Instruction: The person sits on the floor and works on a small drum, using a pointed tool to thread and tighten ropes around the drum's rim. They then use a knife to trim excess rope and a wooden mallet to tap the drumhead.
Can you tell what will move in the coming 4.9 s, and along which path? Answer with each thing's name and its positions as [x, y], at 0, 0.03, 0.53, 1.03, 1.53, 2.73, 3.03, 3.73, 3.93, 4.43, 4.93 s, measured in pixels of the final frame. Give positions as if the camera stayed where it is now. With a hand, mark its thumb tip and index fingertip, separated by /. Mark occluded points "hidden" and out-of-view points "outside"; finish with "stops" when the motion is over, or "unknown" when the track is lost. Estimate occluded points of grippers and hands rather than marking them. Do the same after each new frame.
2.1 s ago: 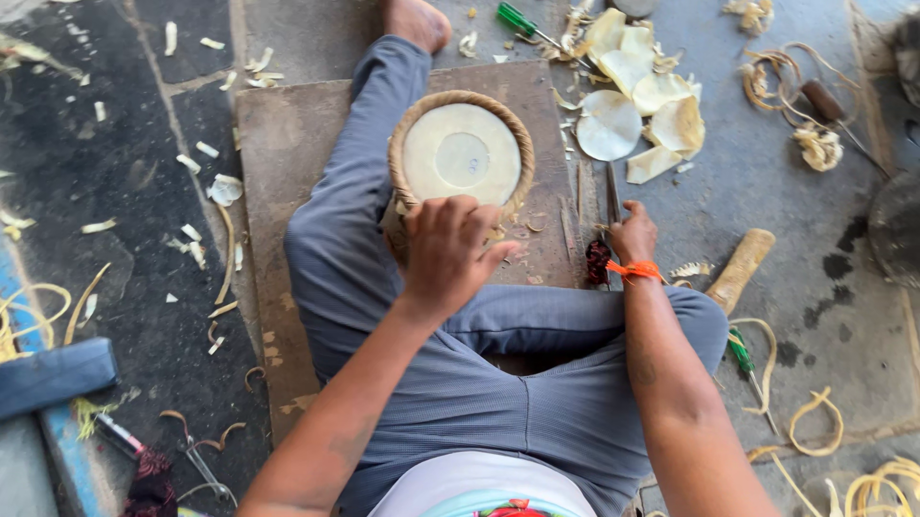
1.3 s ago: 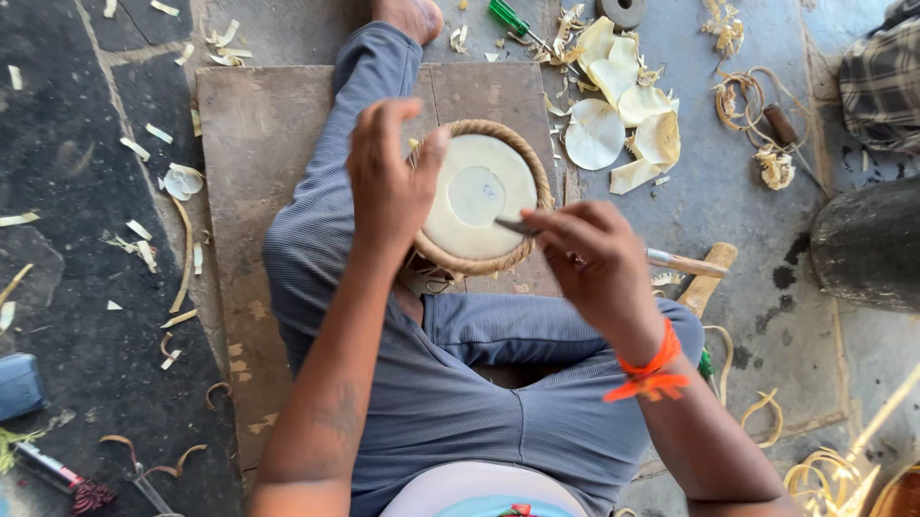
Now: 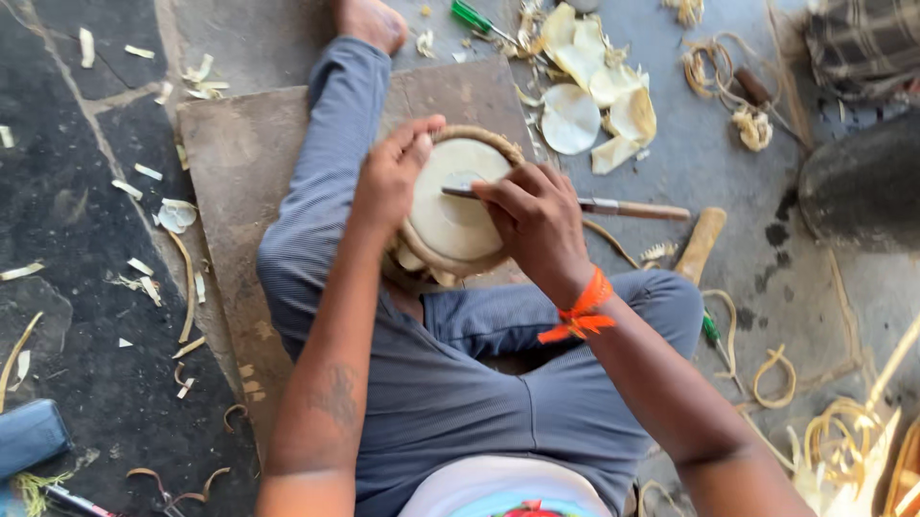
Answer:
small drum with braided rim: [457, 204] [462, 204] [467, 205] [472, 201] [469, 203] [464, 234] [474, 221] [466, 227] [475, 228] [463, 224] [466, 224]
long knife with wooden handle: [568, 203] [567, 206] [580, 247] [578, 253] [575, 253] [580, 228] [573, 237] [575, 263] [579, 249] [574, 245] [577, 236]
left hand: [432, 137]/[445, 125] [430, 138]/[442, 126] [421, 136]/[414, 118] [432, 141]/[441, 131] [456, 120]/[462, 119] [441, 162]/[448, 148] [431, 167]/[436, 149] [433, 165]/[444, 149] [432, 176]/[438, 157] [451, 162]/[466, 147] [427, 175]/[435, 152]
right hand: [487, 209]/[477, 194] [487, 204]/[478, 189] [499, 243]/[490, 235] [500, 249]/[493, 238] [497, 257]/[485, 243] [493, 225]/[485, 216] [490, 246]/[477, 229] [491, 262]/[484, 254] [495, 250]/[484, 237] [488, 254]/[477, 239] [492, 239]/[484, 229]

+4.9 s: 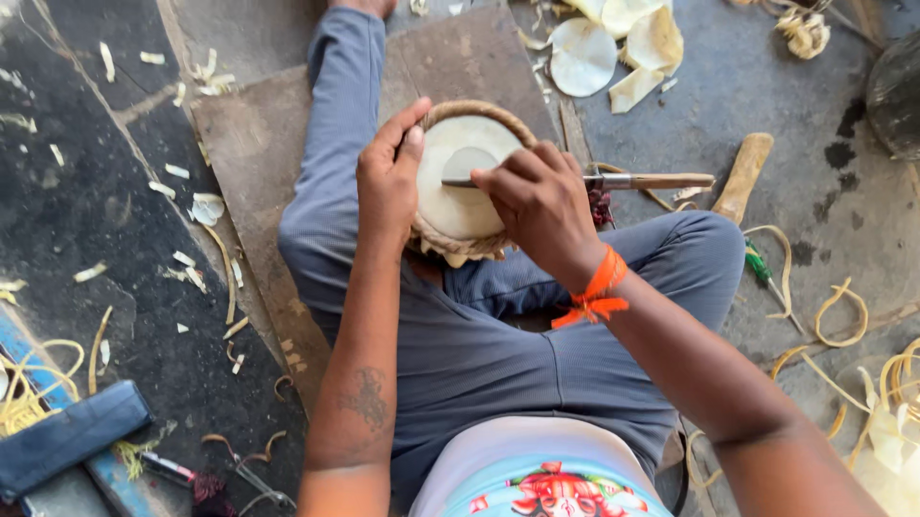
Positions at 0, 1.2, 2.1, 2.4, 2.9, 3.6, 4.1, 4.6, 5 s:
small drum with braided rim: [466, 181] [471, 175] [468, 191] [476, 182] [474, 183] [470, 185] [472, 208] [473, 193] [473, 189]
long knife with wooden handle: [579, 181] [589, 214] [581, 139] [597, 210] [612, 230] [650, 156] [643, 52] [632, 179] [585, 203]
left hand: [419, 133]/[425, 108] [408, 140]/[408, 119] [440, 122]/[452, 110] [422, 128]/[427, 109] [433, 126]/[430, 111] [414, 136]/[418, 125] [420, 158]/[411, 143] [396, 137]/[399, 137] [458, 118]/[464, 116]
right hand: [490, 194]/[478, 184] [497, 227]/[485, 219] [500, 190]/[481, 176] [505, 237]/[485, 221] [520, 239]/[502, 223] [583, 143]/[579, 128] [580, 30]/[576, 9] [579, 164]/[567, 144] [505, 229]/[478, 209]

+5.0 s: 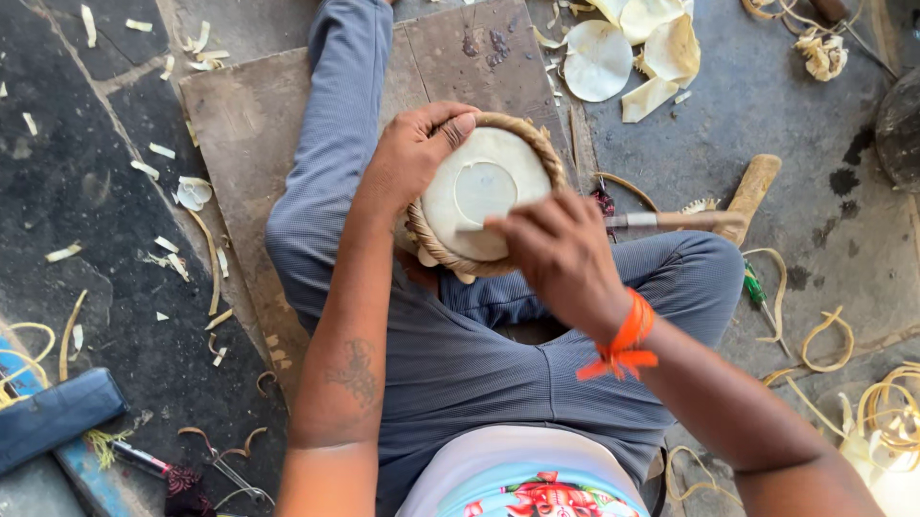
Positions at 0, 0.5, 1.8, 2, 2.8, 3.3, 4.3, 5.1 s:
long knife with wooden handle: [601, 223] [601, 200] [591, 224] [613, 211] [604, 208] [594, 201] [616, 221] [621, 174]
left hand: [473, 122]/[478, 118] [437, 139]/[437, 131] [420, 151]/[422, 128] [421, 140]/[418, 122] [444, 143]/[444, 124] [442, 147]/[442, 129] [425, 140]/[413, 121] [447, 138]/[453, 118]
right hand: [515, 243]/[489, 222] [506, 203]/[503, 200] [508, 239]/[488, 225] [513, 206]/[520, 209] [510, 211]/[497, 199] [504, 221]/[488, 211] [521, 232]/[512, 227] [522, 198]/[510, 185]

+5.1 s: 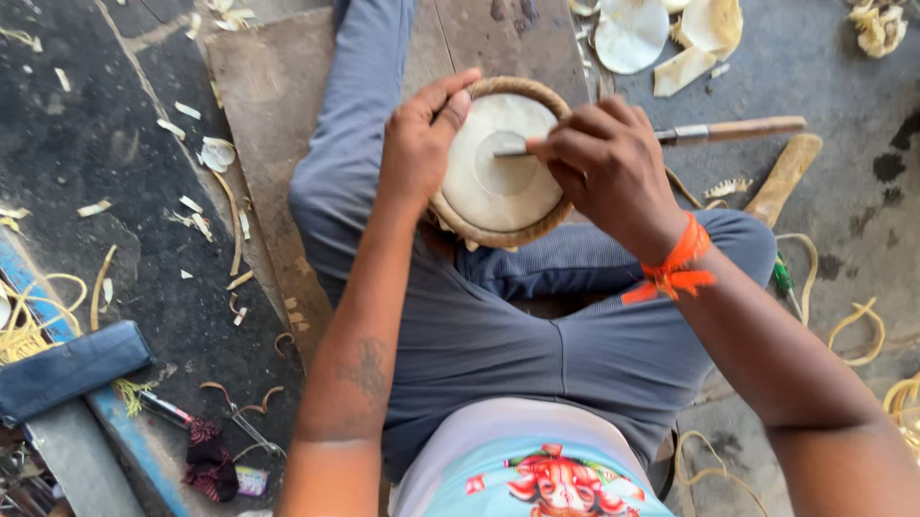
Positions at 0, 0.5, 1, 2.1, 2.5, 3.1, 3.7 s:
small drum with braided rim: [502, 164] [501, 169] [501, 165] [505, 165] [505, 162] [511, 197] [511, 197]
long knife with wooden handle: [651, 138] [645, 160] [649, 193] [638, 191] [638, 216] [654, 247] [667, 283]
left hand: [469, 95]/[476, 75] [457, 101]/[461, 80] [436, 108]/[430, 86] [455, 100]/[461, 74] [485, 85]/[497, 54] [441, 217]/[437, 188] [430, 112]/[430, 91]
right hand: [544, 161]/[533, 147] [533, 176]/[545, 179] [545, 212]/[535, 200] [540, 211]/[521, 191] [536, 234]/[519, 211] [585, 230]/[587, 209] [605, 261]/[609, 240]

